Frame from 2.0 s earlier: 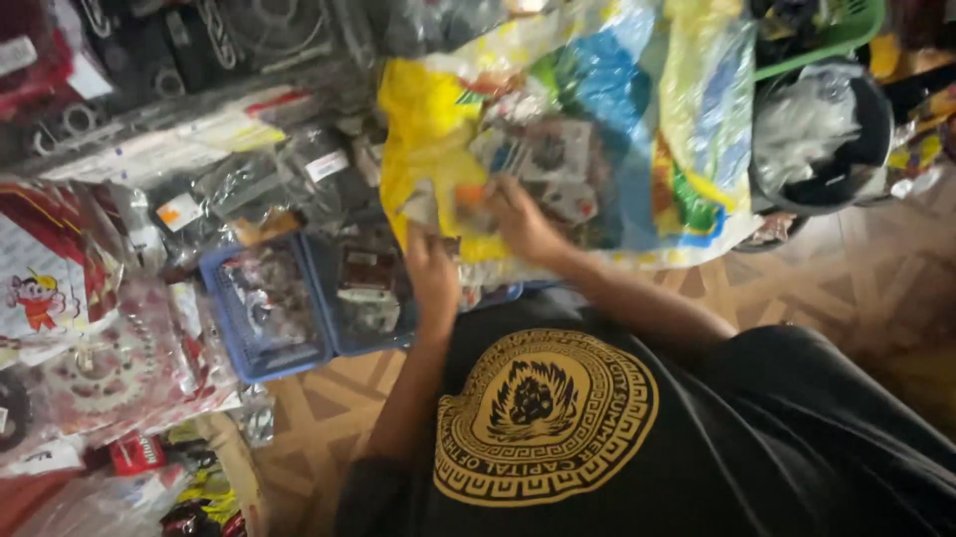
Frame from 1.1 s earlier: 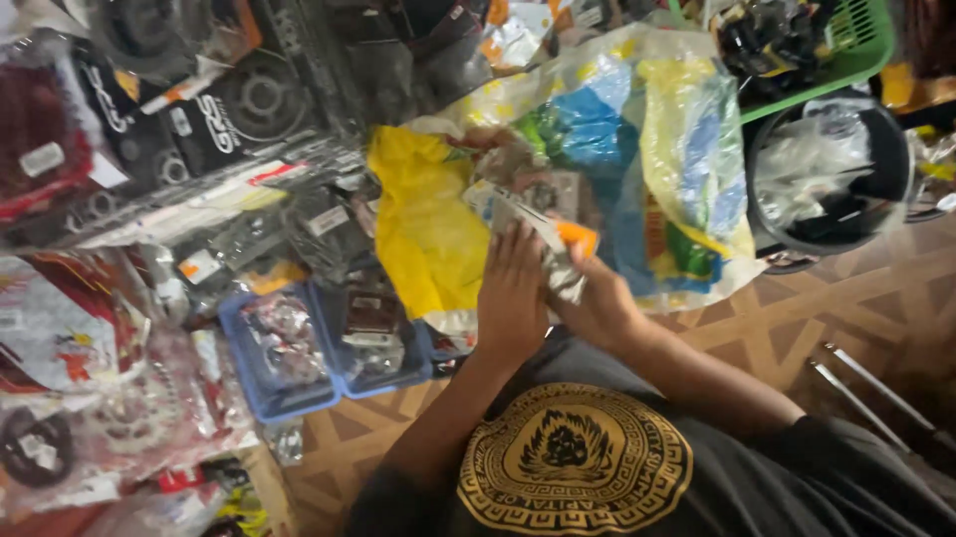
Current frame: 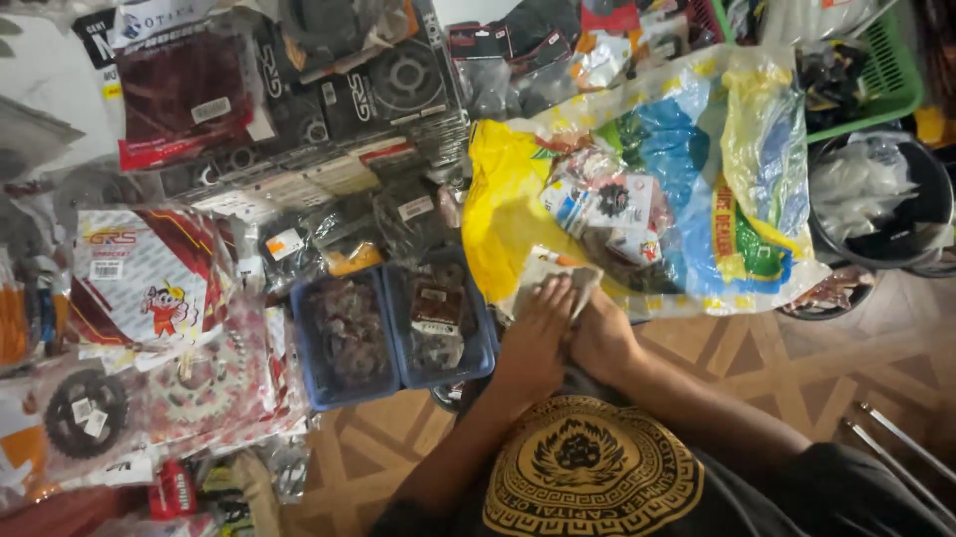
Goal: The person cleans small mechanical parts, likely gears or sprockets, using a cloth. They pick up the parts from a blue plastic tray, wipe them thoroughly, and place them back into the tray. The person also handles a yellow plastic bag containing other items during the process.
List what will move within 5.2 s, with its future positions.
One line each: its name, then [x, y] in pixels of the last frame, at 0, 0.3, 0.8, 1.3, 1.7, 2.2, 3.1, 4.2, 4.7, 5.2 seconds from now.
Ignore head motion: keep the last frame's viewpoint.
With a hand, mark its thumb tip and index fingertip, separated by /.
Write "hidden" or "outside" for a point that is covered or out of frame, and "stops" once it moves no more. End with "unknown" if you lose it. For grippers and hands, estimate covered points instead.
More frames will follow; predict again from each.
grey cleaning cloth: [550, 280] [555, 262] [643, 286] [676, 344] [644, 284] [628, 266] [589, 318] [451, 320] [436, 306] [548, 265]
sprocket packet with orange and white label: [577, 283] [588, 263] [665, 309] [747, 325] [714, 303] [658, 280] [628, 314] [481, 318] [498, 324] [498, 324]
sprocket packet with blue and white label: [565, 200] [565, 200] [565, 200] [565, 200] [565, 200] [565, 200] [565, 200] [587, 220] [580, 231] [577, 270]
left hand: [572, 325]/[573, 290] [582, 297]/[585, 261] [676, 358]/[675, 298] [711, 320]/[698, 296] [661, 289]/[641, 269] [649, 307]/[651, 265] [629, 360]/[625, 314] [459, 319]/[451, 316] [427, 333]/[426, 314] [560, 312]/[547, 278]
right hand: [596, 276]/[559, 282] [595, 271]/[551, 282] [679, 279]/[651, 286] [731, 355]/[743, 348] [702, 326]/[711, 304] [668, 265]/[650, 250] [666, 282]/[624, 291] [603, 247]/[597, 230] [585, 245]/[598, 229] [581, 284]/[592, 269]

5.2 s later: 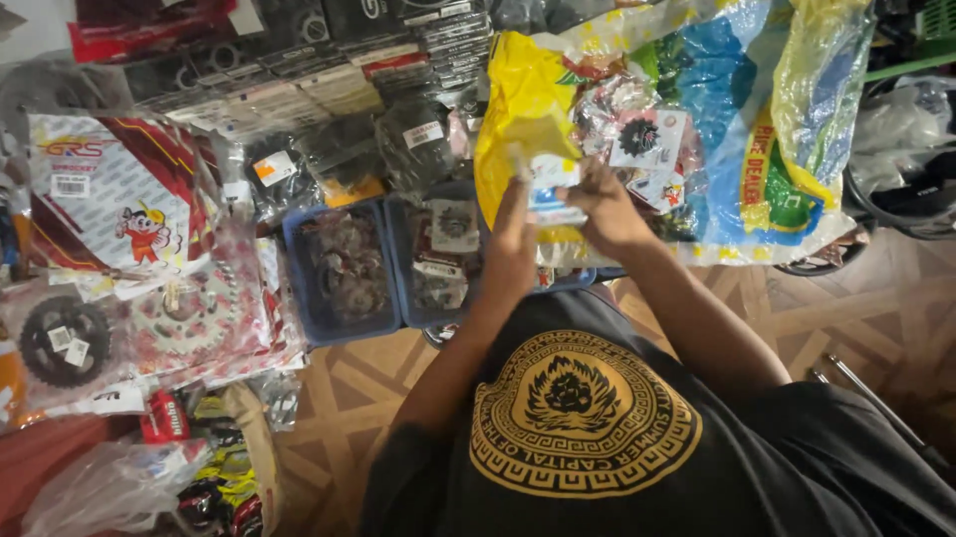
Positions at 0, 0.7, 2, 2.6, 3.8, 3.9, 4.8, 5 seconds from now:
grey cleaning cloth: [520, 167] [519, 177] [540, 232] [504, 228] [521, 230] [541, 241] [530, 254] [503, 274]
sprocket packet with blue and white label: [554, 189] [549, 209] [604, 277] [571, 269] [527, 268] [518, 260] [528, 261] [513, 309]
left hand: [528, 221]/[518, 183] [538, 227]/[531, 184] [563, 274]/[577, 244] [511, 225]/[505, 212] [580, 257]/[587, 227] [574, 273]/[584, 240] [550, 283]/[568, 252] [501, 285]/[499, 259]
right hand: [555, 193]/[568, 177] [552, 227]/[553, 163] [645, 207]/[566, 181] [575, 248]/[565, 208] [565, 254]/[550, 236] [582, 238]/[571, 219] [581, 247]/[571, 224] [549, 280]/[538, 255]

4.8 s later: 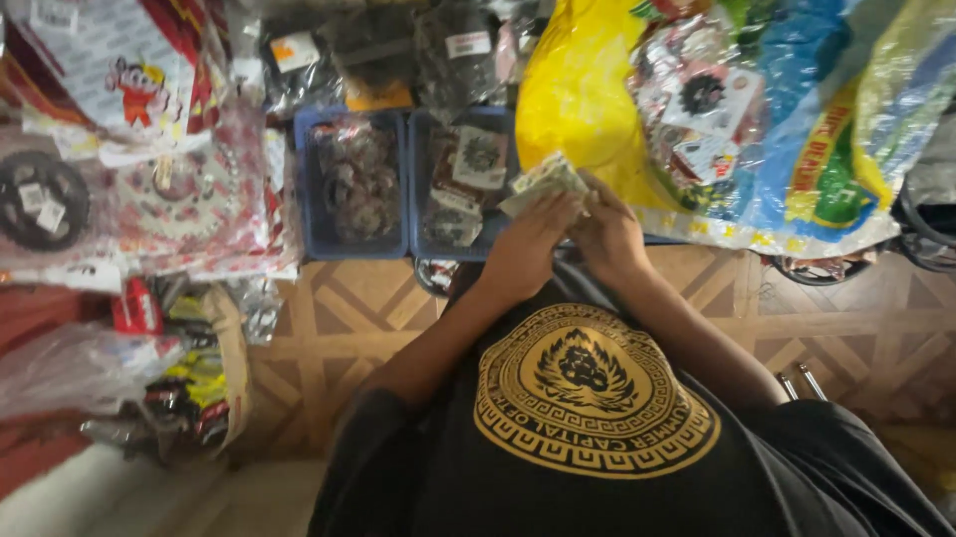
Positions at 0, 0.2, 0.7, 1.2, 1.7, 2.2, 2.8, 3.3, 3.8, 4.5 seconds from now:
grey cleaning cloth: [538, 194] [504, 214] [440, 218] [461, 227] [483, 185] [566, 130] [582, 181] [593, 184] [572, 201] [555, 208]
sprocket packet with blue and white label: [550, 178] [529, 225] [467, 226] stops
black sprocket packet with white card: [711, 95] [711, 95] [711, 95] [710, 99] [720, 78] [625, 139] [631, 162] [615, 171] [624, 174] [593, 178]
left hand: [553, 228]/[578, 196] [500, 225]/[503, 197] [450, 215]/[444, 203] [462, 222]/[453, 208] [434, 158]/[463, 150] [568, 163]/[575, 137] [588, 208]/[587, 151] [594, 221]/[609, 177] [579, 223]/[587, 168] [543, 230]/[562, 187]
right hand: [591, 195]/[584, 170] [552, 226]/[544, 198] [529, 227]/[517, 218] [701, 138]/[732, 117] [715, 96]/[721, 99] [607, 154]/[583, 132] [618, 163]/[588, 161] [681, 144]/[607, 147] [667, 139]/[592, 142] [637, 123]/[552, 144]

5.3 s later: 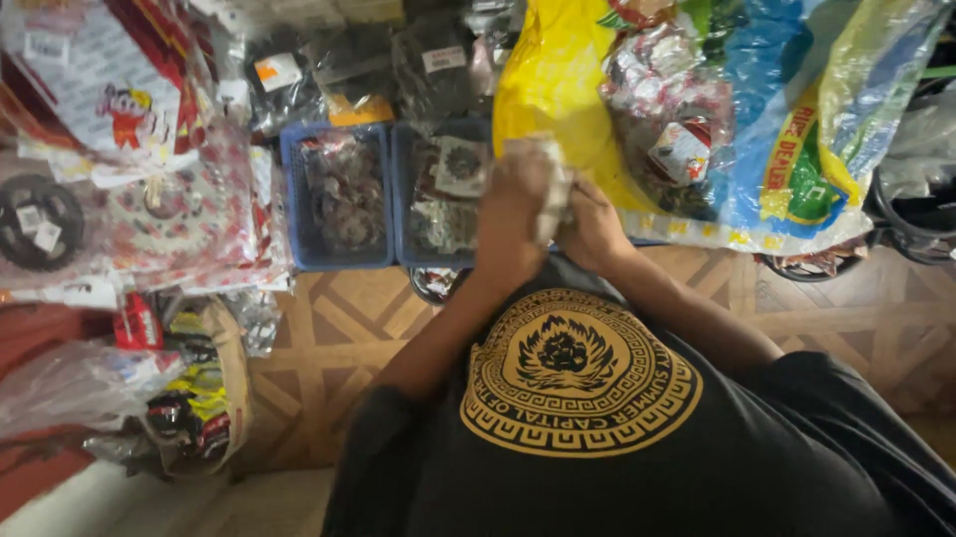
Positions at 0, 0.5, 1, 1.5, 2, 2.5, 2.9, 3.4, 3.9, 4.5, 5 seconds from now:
grey cleaning cloth: [544, 191] [549, 216] [537, 246] [445, 223] [437, 223] [454, 196] [512, 205] [544, 174] stops
black sprocket packet with white card: [550, 172] [541, 181] [529, 212] [483, 231] [469, 213] stops
red and white mascot sprocket packet: [681, 152] [681, 152] [681, 152] [681, 152] [681, 152] [690, 154] [688, 161] [588, 176] [590, 174] [583, 181] [586, 185]
left hand: [548, 193]/[541, 145] [563, 214]/[548, 161] [552, 261]/[545, 207] [449, 242]/[449, 235] [440, 239]/[431, 242] [447, 210]/[448, 198] [488, 171]/[500, 175] [568, 226]/[555, 195] [583, 219]/[572, 174] [589, 219]/[562, 158] [577, 238]/[583, 184]
right hand: [565, 192]/[562, 191] [559, 224]/[553, 208] [561, 201]/[548, 207] [501, 235]/[503, 215] [559, 225]/[550, 213] [667, 172]/[707, 157] [670, 181]/[668, 158] [591, 169]/[552, 171] [617, 155]/[559, 187] [599, 156]/[548, 180] [612, 155]/[560, 178]

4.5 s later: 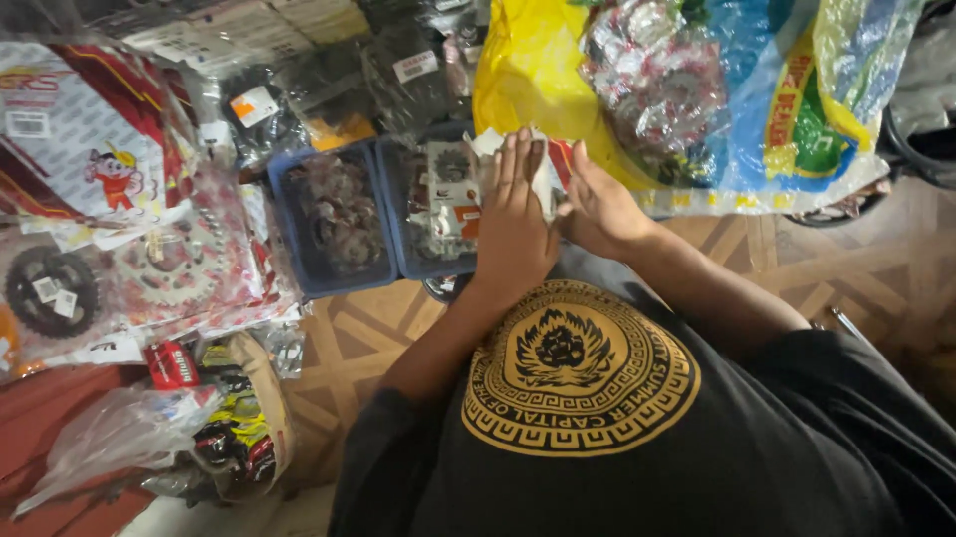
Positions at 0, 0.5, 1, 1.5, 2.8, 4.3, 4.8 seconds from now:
grey cleaning cloth: [520, 164] [527, 165] [540, 187] [472, 201] [496, 195] [383, 206] [484, 158]
red and white mascot sprocket packet: [554, 167] [559, 171] [560, 175] [513, 180] [534, 189] [406, 164] [406, 164]
clear red-printed sprocket packet: hidden hidden [636, 44] [636, 44] [636, 44] [628, 12] [616, 20]
left hand: [574, 201]/[538, 142] [564, 222]/[563, 166] [573, 230]/[562, 166] [502, 222]/[503, 201] [527, 199]/[522, 157] [390, 195]/[355, 189] [488, 169]/[489, 156]
right hand: [572, 136]/[527, 166] [587, 133]/[538, 164] [596, 124]/[543, 171] [560, 194]/[539, 161] [548, 168]/[528, 175] [643, 52]/[654, 12] [624, 42]/[630, 21]

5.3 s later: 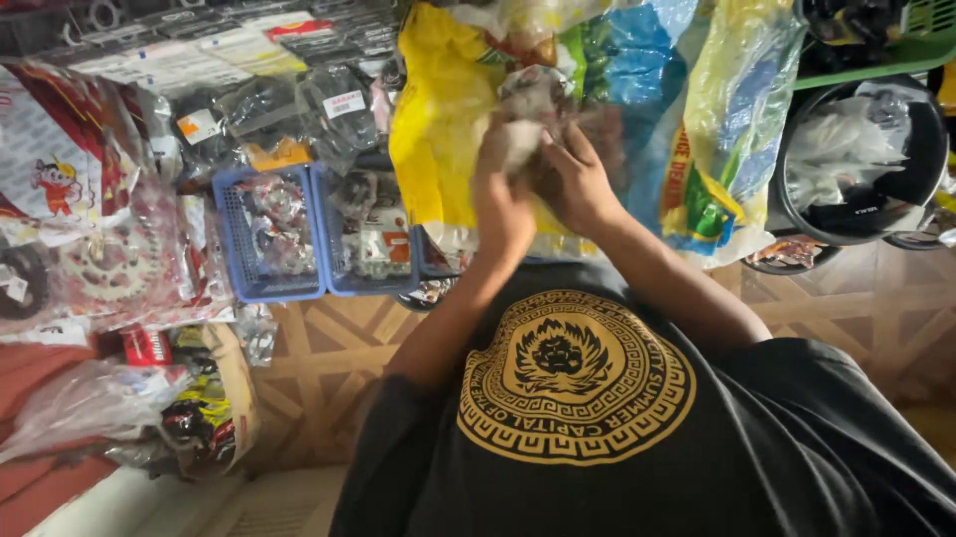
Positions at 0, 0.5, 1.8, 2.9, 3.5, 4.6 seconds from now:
grey cleaning cloth: [515, 145] [541, 120] [515, 166] [370, 290] [390, 264] [361, 224]
clear red-printed sprocket packet: [544, 131] [597, 122] [561, 179] [370, 303] [382, 283] hidden
left hand: [529, 164]/[514, 138] [560, 140]/[536, 95] [542, 177]/[520, 143] [379, 287]/[380, 277] [402, 271]/[378, 241] [324, 227]/[340, 209]
right hand: [545, 128]/[542, 131] [577, 144]/[556, 136] [599, 167]/[560, 153] [420, 281]/[405, 265] [418, 270]/[403, 251] [526, 94]/[523, 53]

